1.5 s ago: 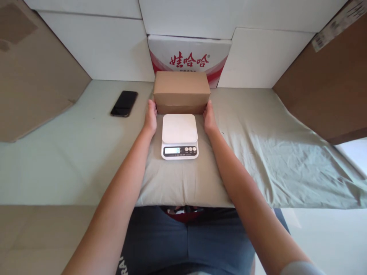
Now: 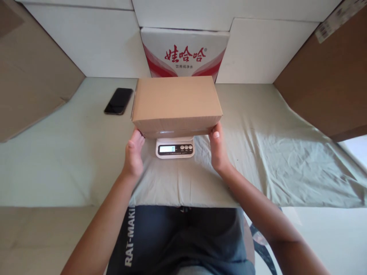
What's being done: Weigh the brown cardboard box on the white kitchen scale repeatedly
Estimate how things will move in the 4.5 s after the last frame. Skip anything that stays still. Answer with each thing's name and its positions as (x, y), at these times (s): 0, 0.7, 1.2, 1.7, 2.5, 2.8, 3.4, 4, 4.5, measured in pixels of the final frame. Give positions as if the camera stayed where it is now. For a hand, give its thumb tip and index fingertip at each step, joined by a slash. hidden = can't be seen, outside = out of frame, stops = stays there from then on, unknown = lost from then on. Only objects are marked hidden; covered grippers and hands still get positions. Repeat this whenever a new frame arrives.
left hand: (128, 139)/(149, 119) (127, 137)/(151, 122) (129, 137)/(151, 122) (125, 137)/(149, 121) (125, 135)/(146, 117) (108, 127)/(136, 112) (106, 108)/(134, 106) (117, 113)/(140, 107) (118, 111)/(141, 106)
right hand: (214, 132)/(204, 113) (213, 133)/(204, 113) (213, 132)/(204, 114) (215, 132)/(208, 112) (215, 134)/(208, 114) (217, 130)/(213, 112) (219, 126)/(206, 113) (219, 124)/(205, 114) (219, 124)/(204, 117)

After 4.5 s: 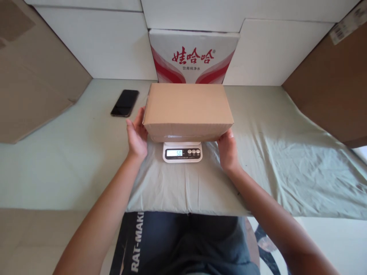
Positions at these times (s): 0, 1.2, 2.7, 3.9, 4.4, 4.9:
brown cardboard box: (188, 113) (188, 113) (189, 100) (185, 91) stops
right hand: (229, 128)/(213, 120) (228, 129)/(211, 119) (233, 115)/(213, 105) (214, 93)/(206, 91) (214, 93)/(207, 91) (217, 94)/(209, 89)

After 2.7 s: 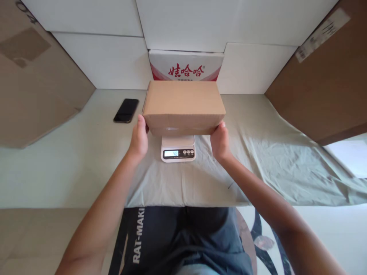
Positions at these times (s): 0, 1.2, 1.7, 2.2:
brown cardboard box: (183, 108) (181, 99) stops
right hand: (219, 120)/(204, 112) (206, 101)/(199, 99) stops

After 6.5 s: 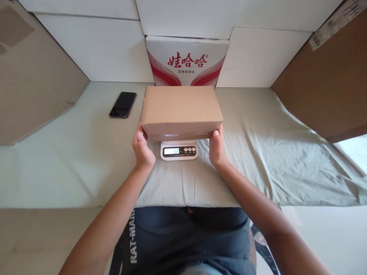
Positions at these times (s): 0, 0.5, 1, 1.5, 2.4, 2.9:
right hand: (214, 129)/(209, 111) (221, 126)/(219, 109) (224, 123)/(220, 110) (224, 121)/(220, 111) (224, 120)/(215, 111) (222, 122)/(214, 112)

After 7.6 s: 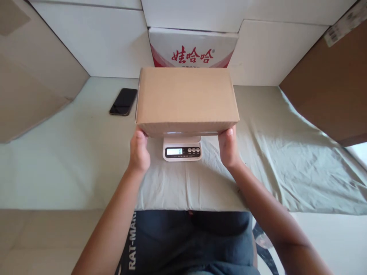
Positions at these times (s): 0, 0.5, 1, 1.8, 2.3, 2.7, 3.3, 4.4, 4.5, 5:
brown cardboard box: (187, 103) (187, 108) (187, 109) stops
left hand: (133, 130)/(154, 120) (137, 132)/(154, 119) (136, 132)/(156, 123) (138, 130)/(157, 122) (137, 130)/(156, 122) (134, 130)/(154, 121) (126, 128)/(142, 111) (136, 125)/(152, 119) (136, 125)/(152, 117) (131, 127)/(153, 113)
right hand: (230, 126)/(217, 105) (226, 129)/(216, 108) (225, 128)/(216, 107) (225, 127)/(215, 106) (225, 126)/(216, 105) (230, 124)/(220, 103) (234, 119)/(222, 106) stops

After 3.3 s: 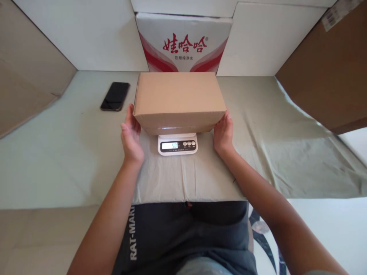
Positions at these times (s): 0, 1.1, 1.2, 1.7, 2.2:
left hand: (118, 123)/(135, 105) (128, 119)/(146, 113) (128, 120)/(145, 112) (123, 121)/(146, 107) (126, 124)/(149, 111)

